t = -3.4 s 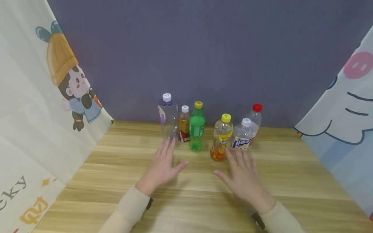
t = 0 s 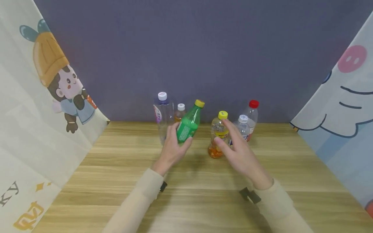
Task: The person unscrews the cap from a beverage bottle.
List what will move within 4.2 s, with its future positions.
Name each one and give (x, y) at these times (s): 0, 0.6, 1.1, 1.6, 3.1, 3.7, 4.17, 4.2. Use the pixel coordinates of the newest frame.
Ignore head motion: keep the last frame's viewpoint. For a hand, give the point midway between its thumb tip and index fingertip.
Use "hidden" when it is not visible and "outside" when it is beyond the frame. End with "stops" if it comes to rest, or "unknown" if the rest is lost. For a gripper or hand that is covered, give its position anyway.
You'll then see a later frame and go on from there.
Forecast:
green soda bottle: (186, 129) (186, 140) (187, 147) (188, 150) (189, 154) stops
yellow cap of the green bottle: (199, 103) (210, 120) (218, 133) (222, 145) hidden hidden hidden hidden
left hand: (188, 130) (191, 142) (192, 148) (192, 152) (194, 156) (196, 159) stops
right hand: (221, 129) (221, 127) (223, 129) (224, 144) (228, 144) (230, 145) stops

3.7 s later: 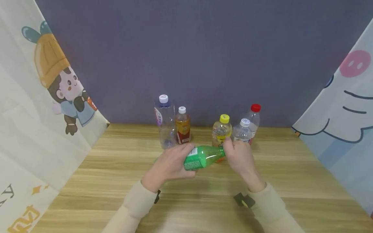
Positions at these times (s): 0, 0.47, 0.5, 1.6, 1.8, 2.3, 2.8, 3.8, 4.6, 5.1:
left hand: (198, 163) (200, 164) (199, 164) (195, 158) (197, 161) (194, 157) stops

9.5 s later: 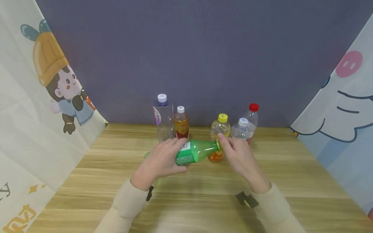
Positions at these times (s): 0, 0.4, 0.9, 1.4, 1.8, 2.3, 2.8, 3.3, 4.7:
left hand: (188, 156) (188, 155) (189, 156) (188, 156) (188, 156) (188, 156) (188, 156) (188, 156) (184, 149)
right hand: (227, 145) (225, 144) (226, 145) (227, 144) (226, 144) (225, 145) (222, 142) (226, 145) (220, 150)

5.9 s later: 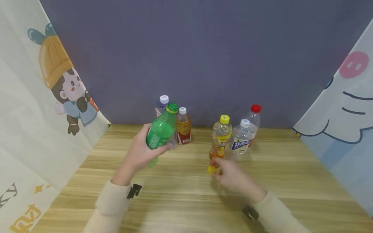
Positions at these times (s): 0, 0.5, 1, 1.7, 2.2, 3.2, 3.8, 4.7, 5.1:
green soda bottle: (159, 134) (149, 129) (134, 119) (134, 119) (133, 122) (132, 125) stops
yellow cap of the green bottle: (212, 170) (211, 181) (207, 191) (205, 201) (203, 203) (205, 205) stops
left hand: (166, 137) (155, 130) (140, 118) (138, 117) (136, 120) (133, 124) (124, 120) (156, 122) (162, 124)
right hand: (213, 172) (211, 184) (208, 196) (206, 208) (204, 210) (207, 213) (209, 211) (204, 176) (201, 158)

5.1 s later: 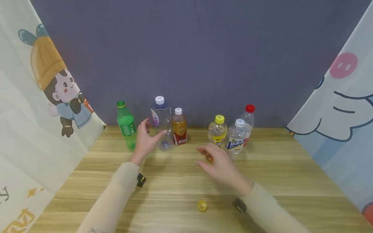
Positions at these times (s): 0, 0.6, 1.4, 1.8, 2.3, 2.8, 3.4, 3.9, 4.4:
clear Ganten bottle with white cap: (163, 124) (163, 124) (162, 125) (159, 126) (160, 126) (169, 130) (176, 137) (177, 139) (180, 143)
left hand: (157, 125) (161, 127) (164, 130) (162, 130) (160, 130) (169, 134) (178, 140) (176, 141) (179, 143)
right hand: (197, 158) (189, 139) (187, 130) (188, 131) (191, 129) (195, 123) (205, 120) (210, 128) (220, 136)

